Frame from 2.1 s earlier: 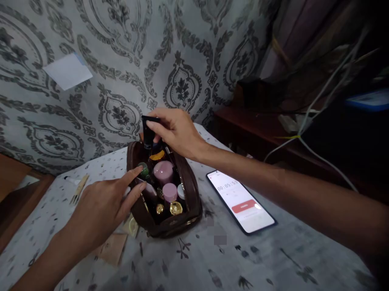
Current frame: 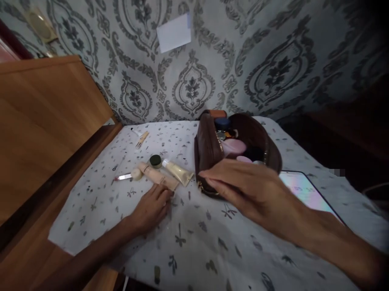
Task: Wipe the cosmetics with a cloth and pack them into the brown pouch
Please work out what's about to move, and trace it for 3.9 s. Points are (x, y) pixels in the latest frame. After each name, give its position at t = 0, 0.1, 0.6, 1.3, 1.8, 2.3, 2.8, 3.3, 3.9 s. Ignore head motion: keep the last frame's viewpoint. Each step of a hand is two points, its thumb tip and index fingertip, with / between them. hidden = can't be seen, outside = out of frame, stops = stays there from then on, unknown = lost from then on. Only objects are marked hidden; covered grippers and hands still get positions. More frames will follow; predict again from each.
white wiping cloth: hidden hidden (131, 137) (121, 190) (116, 202) (122, 201) (128, 199) (123, 194) (136, 203)
bunch of beige-handled makeup brushes: (142, 139) (142, 139) (142, 141) (151, 194) (148, 203) (148, 204) (147, 202) (147, 195) (166, 199)
left hand: (166, 198)/(175, 197) (156, 201)/(169, 203) (134, 142)/(133, 143) (126, 191)/(129, 191) (115, 206)/(122, 189) (131, 199)/(139, 195) (125, 195)/(134, 189) (131, 194)/(133, 188) (146, 185)/(151, 186)
right hand: (210, 181)/(195, 182) (191, 194)/(180, 195) (149, 195)/(144, 195) (155, 192)/(157, 181) (148, 218)/(145, 208) (148, 220)/(149, 216) (151, 216)/(152, 217) (150, 202)/(148, 204) (161, 207)/(162, 209)

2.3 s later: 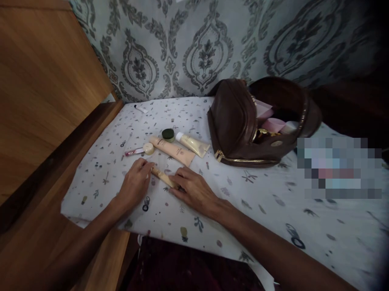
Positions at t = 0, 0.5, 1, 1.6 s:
white wiping cloth: (140, 172) (145, 171) (140, 165) (158, 172)
bunch of beige-handled makeup brushes: (163, 177) (162, 176) (162, 169) (185, 170)
left hand: (150, 170)/(157, 166) (142, 166)/(150, 162) (149, 165)/(149, 160) (169, 153)/(171, 156)
right hand: (170, 189)/(170, 185) (173, 185)/(174, 186) (171, 173)/(168, 174) (188, 173)/(186, 176)

